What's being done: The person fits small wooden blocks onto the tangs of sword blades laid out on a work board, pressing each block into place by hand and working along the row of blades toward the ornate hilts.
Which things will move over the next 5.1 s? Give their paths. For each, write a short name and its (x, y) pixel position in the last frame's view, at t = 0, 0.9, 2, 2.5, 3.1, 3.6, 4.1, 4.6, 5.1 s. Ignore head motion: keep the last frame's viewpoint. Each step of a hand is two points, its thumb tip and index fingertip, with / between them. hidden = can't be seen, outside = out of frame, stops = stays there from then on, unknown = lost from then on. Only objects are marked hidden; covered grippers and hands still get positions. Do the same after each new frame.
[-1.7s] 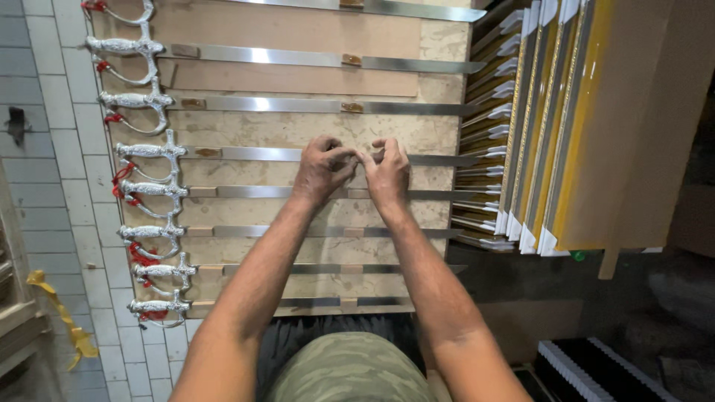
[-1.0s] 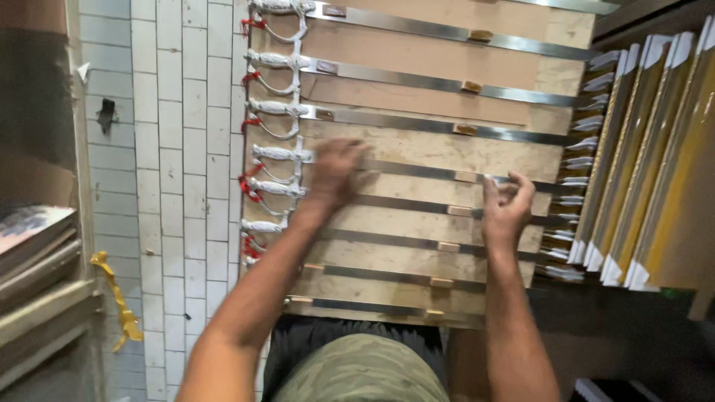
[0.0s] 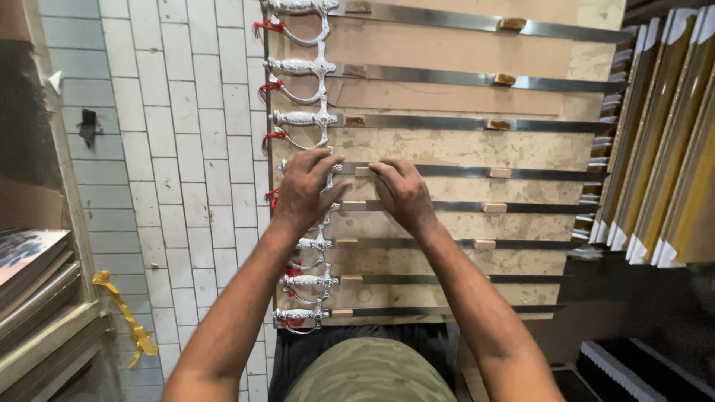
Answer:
left hand: (349, 185)/(337, 162) (348, 176)/(347, 163) (351, 179)/(348, 152) (352, 131)/(346, 116) (340, 140)/(328, 120) (343, 126)/(338, 108) (347, 121)/(342, 109) (351, 121)/(346, 106) (495, 138)/(499, 109)
right hand: (373, 179)/(374, 166) (362, 174)/(362, 162) (368, 165)/(391, 150) (403, 181)/(415, 172) (366, 131)/(367, 117) (353, 121)/(353, 110) (348, 118)/(356, 100) (352, 111)/(372, 85) (559, 173)/(570, 171)

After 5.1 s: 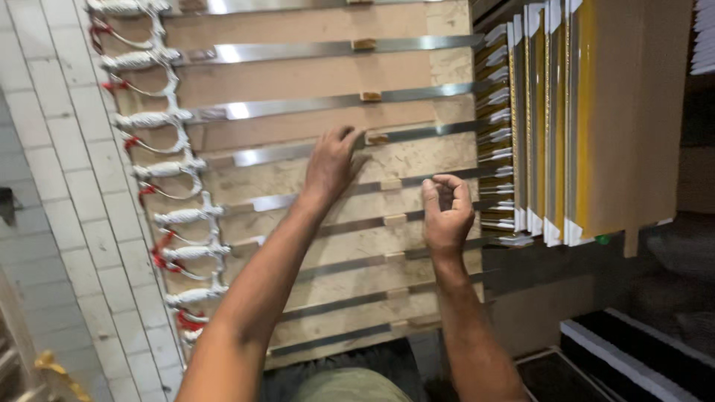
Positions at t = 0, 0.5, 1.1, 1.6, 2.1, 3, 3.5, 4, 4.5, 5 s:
small wooden block: (377, 138) (384, 163) (377, 138) stops
small wooden block: (370, 96) (370, 96) (370, 96) (370, 96) (370, 96) (380, 124) (388, 94) (374, 94) stops
left hand: (367, 158)/(362, 130) (384, 162)/(379, 172) (381, 146)/(376, 129) (382, 144)/(377, 133) (385, 142)/(380, 130) (380, 123)/(374, 131) (377, 109)/(366, 78) (376, 100)/(373, 82) (374, 101)/(372, 87) (377, 95)/(374, 84)
right hand: (426, 182)/(436, 179) (405, 167)/(402, 152) (390, 141)/(390, 131) (388, 141)/(389, 129) (389, 135)/(397, 123) (403, 128)/(406, 108) (397, 101)/(401, 90) (385, 99)/(384, 86) (385, 102)/(385, 80) (387, 83)/(393, 79)

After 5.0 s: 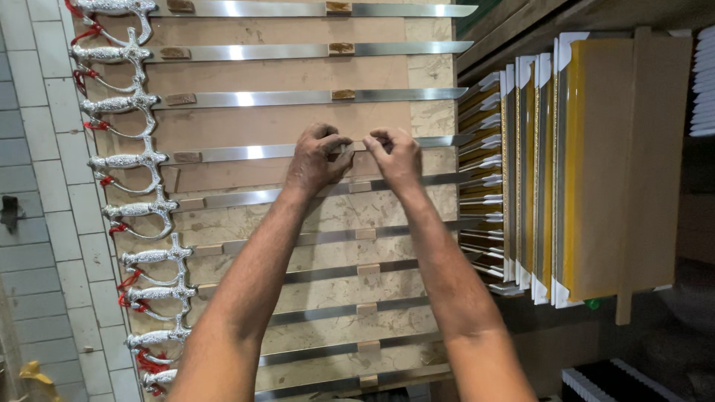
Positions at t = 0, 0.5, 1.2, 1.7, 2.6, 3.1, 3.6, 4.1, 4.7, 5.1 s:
small wooden block: (188, 157) (188, 157) (197, 166) (203, 172) (180, 155) (179, 155) (180, 154) (169, 154) (168, 160) (168, 160)
left hand: (351, 149)/(349, 139) (352, 150)/(348, 138) (195, 171)/(180, 141) (184, 186)/(173, 179) (164, 173)/(147, 140) (164, 163)/(158, 151) (168, 162)/(161, 150) (158, 160)/(153, 145) (144, 217)/(90, 168) outside
right hand: (363, 137)/(371, 133) (352, 140)/(370, 127) (363, 181)/(379, 166) (195, 233)/(190, 210) (173, 164)/(178, 152) (169, 163)/(171, 151) (169, 160)/(168, 148) (148, 148)/(153, 143) (166, 378)/(176, 371) outside

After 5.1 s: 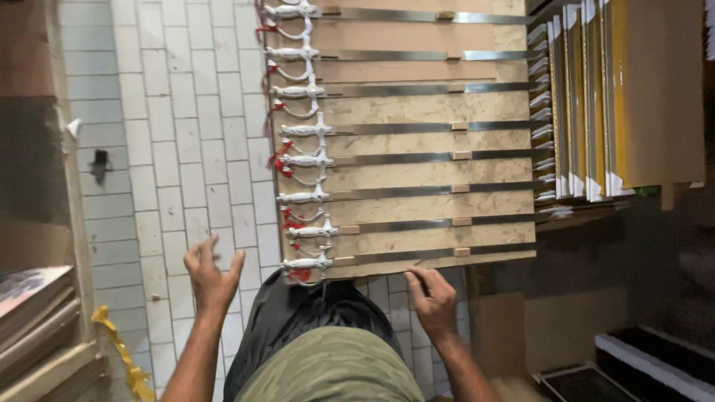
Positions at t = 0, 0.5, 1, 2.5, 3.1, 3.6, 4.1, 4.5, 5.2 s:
small wooden block: (445, 16) (445, 16) (445, 16) (445, 16) (445, 16) (445, 16) (445, 16) (445, 16) (451, 2)
left hand: (242, 254)/(216, 233) (115, 251)/(97, 229) (118, 115)/(118, 99) outside/(341, 2) (326, 4)/(333, 20) (324, 8)/(329, 23) (325, 8)/(329, 19) outside/(375, 12) (446, 14)/(465, 8)
right hand: (410, 275)/(412, 270) (244, 263)/(249, 253) (182, 172)/(190, 164) outside (313, 4)/(321, 11) outside/(321, 5) outside (297, 37)/(298, 46) (396, 22)/(401, 27)

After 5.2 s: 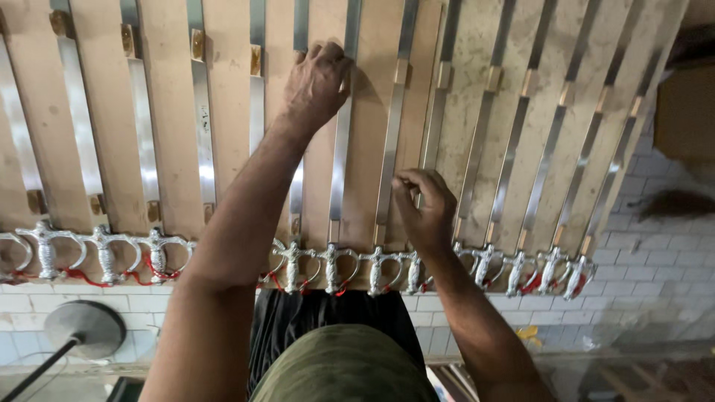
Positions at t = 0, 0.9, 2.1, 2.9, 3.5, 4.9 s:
small wooden block: (348, 84) (348, 84) (348, 84) (299, 65) (310, 155) (301, 79)
left hand: (353, 80)/(356, 52) (299, 159)/(280, 124) (289, 213)/(281, 184) (303, 62)/(311, 33) (310, 172)/(297, 134) (293, 87)/(291, 88)
right hand: (397, 183)/(400, 175) (344, 90)/(354, 86) (337, 81)/(341, 89) (377, 124)/(385, 117) (313, 172)/(310, 153) (299, 89)/(296, 64)

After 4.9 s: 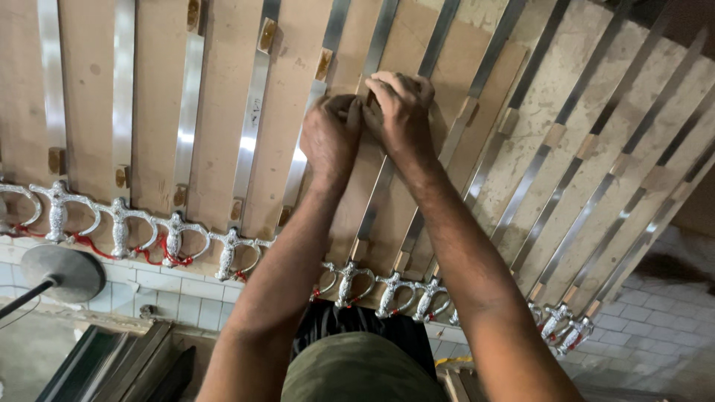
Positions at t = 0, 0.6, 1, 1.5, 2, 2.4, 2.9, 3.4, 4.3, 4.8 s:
small wooden block: hidden hidden hidden hidden hidden hidden (320, 245) (307, 292) (316, 251) (318, 248)
left hand: (358, 102)/(354, 101) (384, 130)/(377, 115) (399, 125)/(405, 104) (403, 127)/(410, 100) (409, 129)/(416, 103) (402, 144)/(409, 108) (326, 252)/(312, 237) (305, 296)/(307, 284) (312, 247)/(312, 241) (316, 245)/(313, 240)
right hand: (363, 105)/(368, 80) (411, 155)/(429, 136) (413, 130)/(431, 109) (414, 123)/(424, 102) (412, 123)/(420, 99) (412, 141)/(429, 121) (337, 285)/(343, 277) (309, 308)/(312, 297) (315, 257)/(320, 253) (332, 264)/(337, 258)

